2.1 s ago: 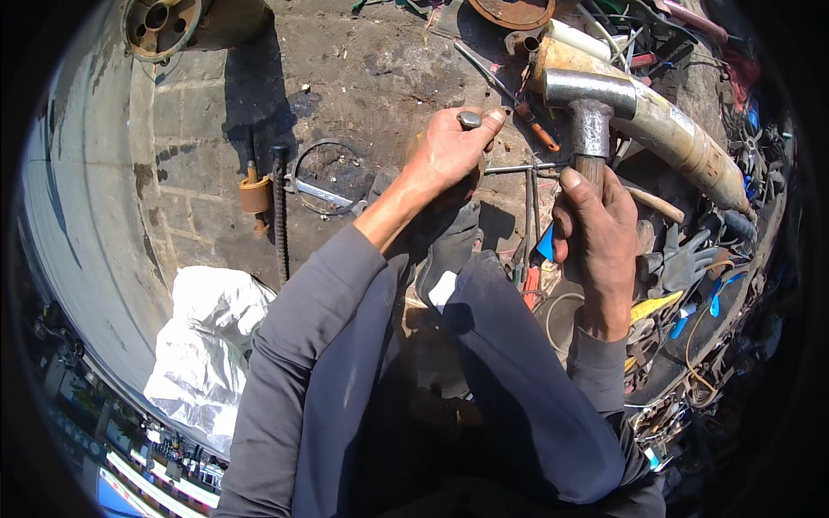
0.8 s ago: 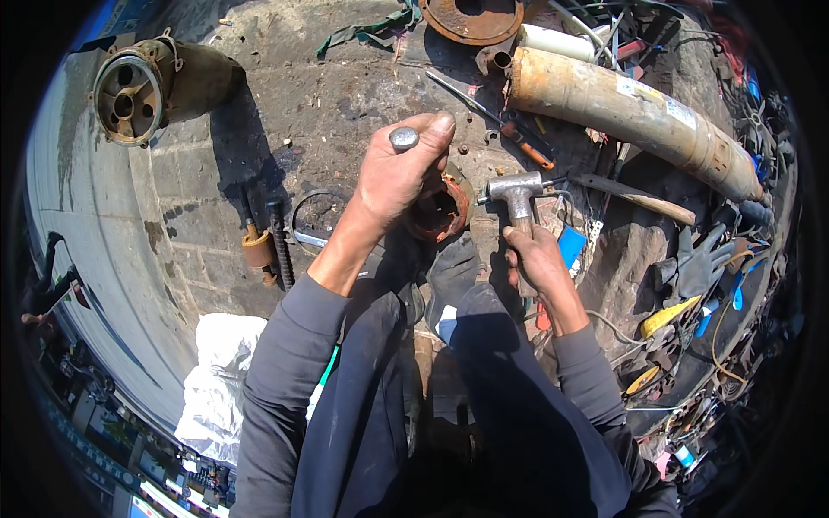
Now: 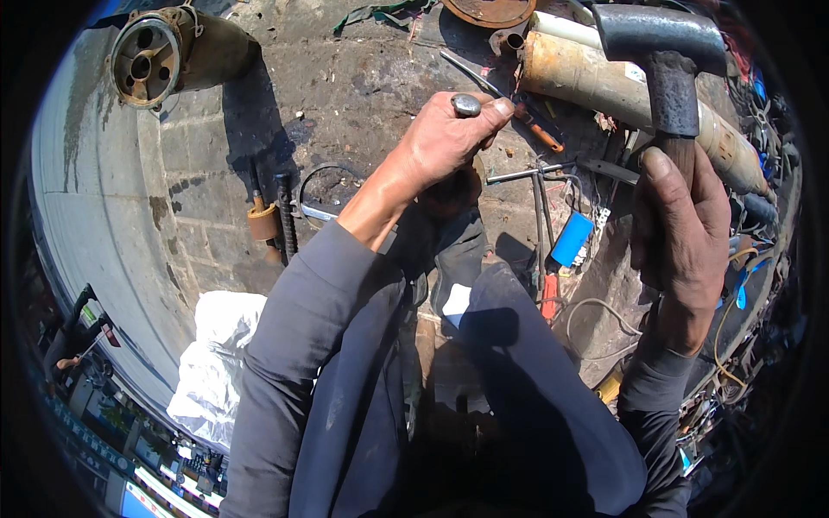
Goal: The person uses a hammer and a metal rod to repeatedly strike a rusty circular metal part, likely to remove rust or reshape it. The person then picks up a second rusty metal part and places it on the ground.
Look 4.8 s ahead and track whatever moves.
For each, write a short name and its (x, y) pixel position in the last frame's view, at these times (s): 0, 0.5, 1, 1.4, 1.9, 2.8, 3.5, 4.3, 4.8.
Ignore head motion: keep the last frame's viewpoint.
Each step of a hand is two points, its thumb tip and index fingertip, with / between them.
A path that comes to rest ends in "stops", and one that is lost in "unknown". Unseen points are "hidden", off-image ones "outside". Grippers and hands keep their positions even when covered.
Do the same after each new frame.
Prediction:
steel hammer with wooden handle: (672, 91) (675, 54) (738, 59) (617, 97) (634, 100) (562, 183) (509, 194) (508, 187) (508, 187)
metal chisel rod: (465, 109) (487, 132) (490, 132) (494, 137) (496, 145) (480, 172) (420, 118) (395, 89) (394, 172)
rusty circular metal part with copper windings: (451, 188) (451, 188) (451, 188) (451, 188) (451, 188) (451, 188) (451, 188) (431, 147) (441, 193)
left hand: (513, 106)/(487, 136) (524, 133)/(498, 157) (530, 135)/(497, 158) (530, 141)/(501, 160) (531, 148)/(505, 165) (510, 180)/(497, 181) (420, 85)/(422, 92) (435, 121)/(398, 86) (422, 185)/(407, 158)
right hand: (647, 157)/(635, 161) (667, 169)/(676, 107) (735, 185)/(717, 118) (649, 197)/(646, 170) (645, 213)/(646, 175) (570, 256)/(584, 245) (499, 219)/(501, 231) (502, 210)/(502, 221) (501, 206)/(504, 217)

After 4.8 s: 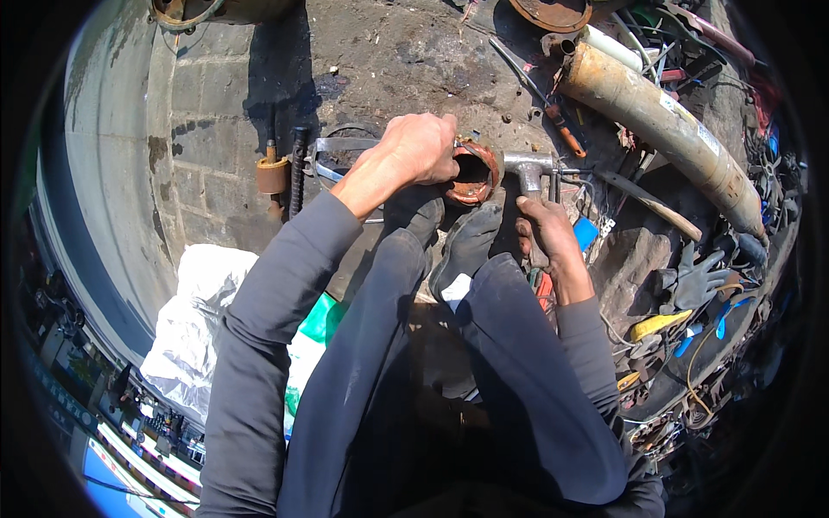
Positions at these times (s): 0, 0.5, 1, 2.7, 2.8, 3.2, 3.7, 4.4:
steel hammer with wooden handle: (530, 180) (531, 179) (531, 178) (710, 20) (716, 14) hidden hidden (555, 94)
metal chisel rod: (421, 145) (423, 86) (459, 104) (493, 114) (493, 113) (494, 118) stops
left hand: (448, 163)/(436, 134) (471, 91)/(440, 93) (509, 68)/(493, 90) (528, 117)/(508, 146) (526, 116)/(508, 145) (528, 118)/(509, 150) (533, 123)/(513, 149) (535, 115)/(517, 143)
right hand: (521, 197)/(521, 209) (525, 198)/(529, 210) (526, 200)/(526, 211) (693, 46)/(687, 12) (638, 109)/(649, 73) (732, 81)/(706, 19) (654, 120)/(654, 93) (585, 165)/(601, 155)

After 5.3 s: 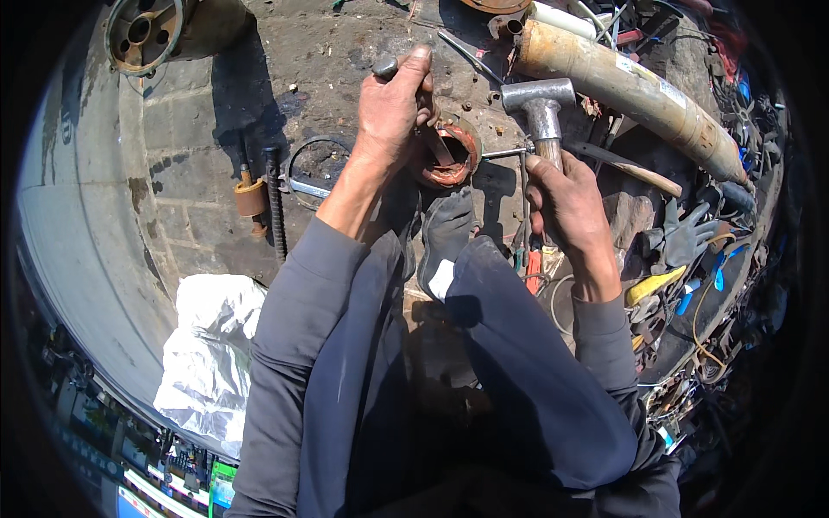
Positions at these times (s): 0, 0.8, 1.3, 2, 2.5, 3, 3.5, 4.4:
steel hammer with wooden handle: (543, 122) (525, 179) (525, 180) (524, 179) (524, 180) (525, 180) (525, 179) (683, 1)
metal chisel rod: (414, 110) (404, 144) (376, 81) (414, 121) (415, 121) (413, 121) (429, 109) (456, 98)
rusty circular metal part with copper windings: (446, 154) (438, 169) stops
left hand: (428, 49)/(428, 86) (418, 158)/(416, 133) (423, 52)/(412, 82) (435, 65)/(437, 100) (435, 68)/(437, 98) (434, 67)/(436, 98) (465, 74)/(454, 116) (489, 88)/(474, 127)
right hand: (532, 161)/(533, 173) (522, 190)/(521, 200) (526, 194)/(522, 203) (526, 194)/(523, 203) (526, 193)/(523, 203) (526, 194)/(521, 203) (527, 194)/(521, 204) (654, 79)/(640, 80)

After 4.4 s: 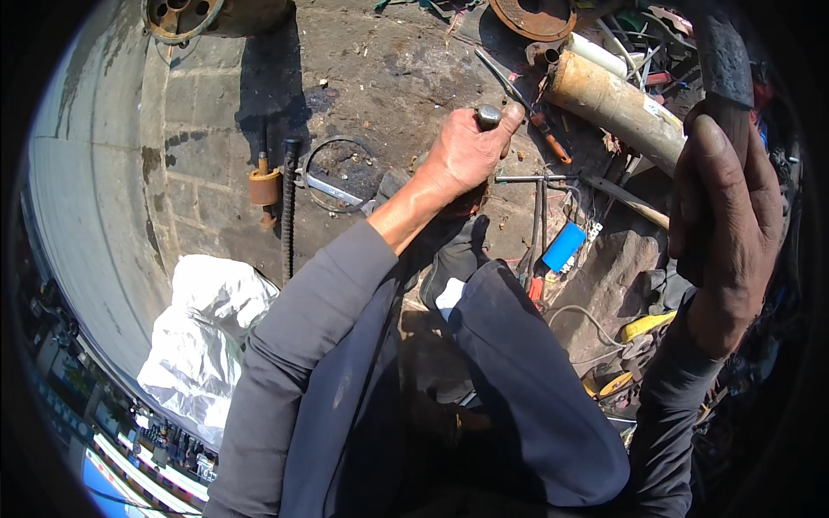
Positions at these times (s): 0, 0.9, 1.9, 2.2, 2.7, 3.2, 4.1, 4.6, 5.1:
steel hammer with wooden handle: (724, 62) (659, 20) (620, 86) (558, 130) (557, 181) (548, 189) stops
metal chisel rod: (487, 119) (494, 128) (500, 132) (489, 125) (440, 104) (441, 140) (444, 144) (437, 101) (475, 114)
rusty circular metal part with copper windings: (460, 196) (460, 196) (460, 196) (460, 196) (460, 196) (470, 179) (468, 183) stops
left hand: (521, 114)/(500, 150) (523, 124)/(501, 156) (529, 133)/(506, 162) (520, 120)/(502, 155) (485, 49)/(473, 87) (456, 165)/(465, 129) (452, 168)/(459, 141) (474, 114)/(449, 118) (522, 73)/(503, 116)
right hand: (685, 134)/(670, 130) (680, 125)/(669, 118) (615, 164)/(606, 156) (567, 189)/(574, 188) (545, 209)/(542, 219) (540, 201)/(536, 208) stops

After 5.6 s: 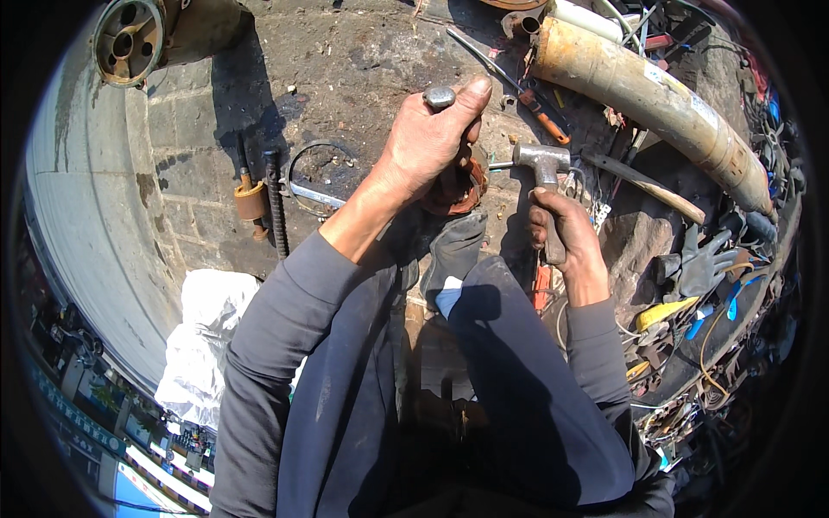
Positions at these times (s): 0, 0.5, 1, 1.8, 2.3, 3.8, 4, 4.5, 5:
steel hammer with wooden handle: (545, 172) (546, 173) (547, 169) (547, 169) (551, 159) (570, 80) hidden (614, 74) (543, 183)
metal chisel rod: (443, 119) (449, 115) (422, 139) (406, 144) (467, 121) (484, 115) (483, 115) (481, 116) (459, 114)
left hand: (486, 80)/(468, 132) (494, 90)/(471, 137) (457, 83)/(441, 131) (430, 89)/(412, 144) (514, 115)/(486, 157) (521, 123)/(501, 148) (521, 121)/(492, 154) (516, 120)/(488, 157) (502, 94)/(482, 138)
right hand: (541, 192)/(535, 199) (541, 190)/(534, 197) (544, 183)/(543, 194) (545, 187)/(543, 196) (553, 179)/(551, 194) (597, 165)/(600, 140) (699, 76)/(684, 59) (602, 152)/(596, 147) (535, 205)/(530, 213)

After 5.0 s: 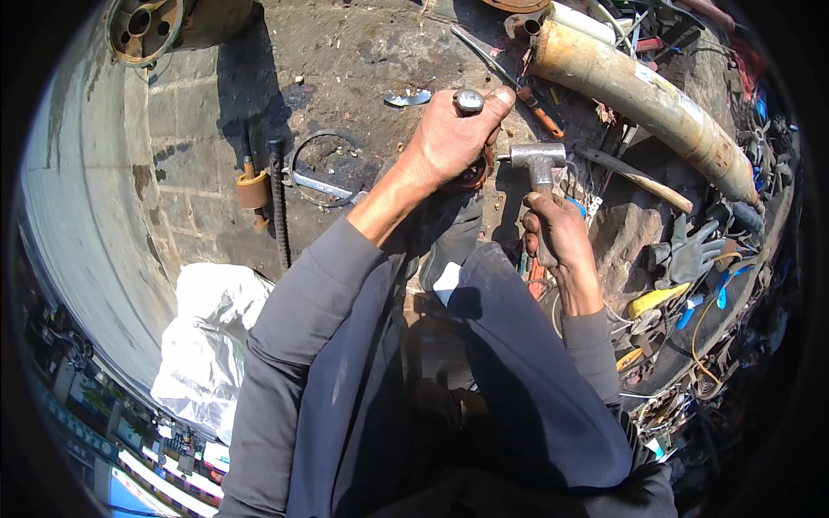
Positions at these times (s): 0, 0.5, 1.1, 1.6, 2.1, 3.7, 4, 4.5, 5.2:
steel hammer with wooden handle: (540, 174) (535, 190) (537, 180) (537, 183) (536, 185) (539, 181) (537, 171) (533, 151) (519, 99)
metal chisel rod: (468, 105) (446, 34) (417, 135) (416, 150) (414, 136) (436, 106) (456, 105) (466, 114) (461, 116)
rusty circular metal part with copper windings: (464, 166) (464, 166) (450, 168) (445, 170) (443, 170) (446, 180) stops
left hand: (508, 88)/(487, 128) (509, 50)/(499, 53) (428, 151)/(426, 130) (419, 159)/(423, 138) (440, 139)/(427, 120) (478, 88)/(464, 126) (496, 97)/(479, 134) (501, 115)/(487, 139) (501, 112)/(484, 139)
right hand: (533, 194)/(528, 202) (530, 200)/(525, 208) (534, 189)/(532, 195) (535, 194)/(529, 201) (533, 199)/(526, 208) (539, 191)/(534, 204) (700, 48)/(686, 32) (645, 36)/(654, 27) (573, 151)/(588, 135)

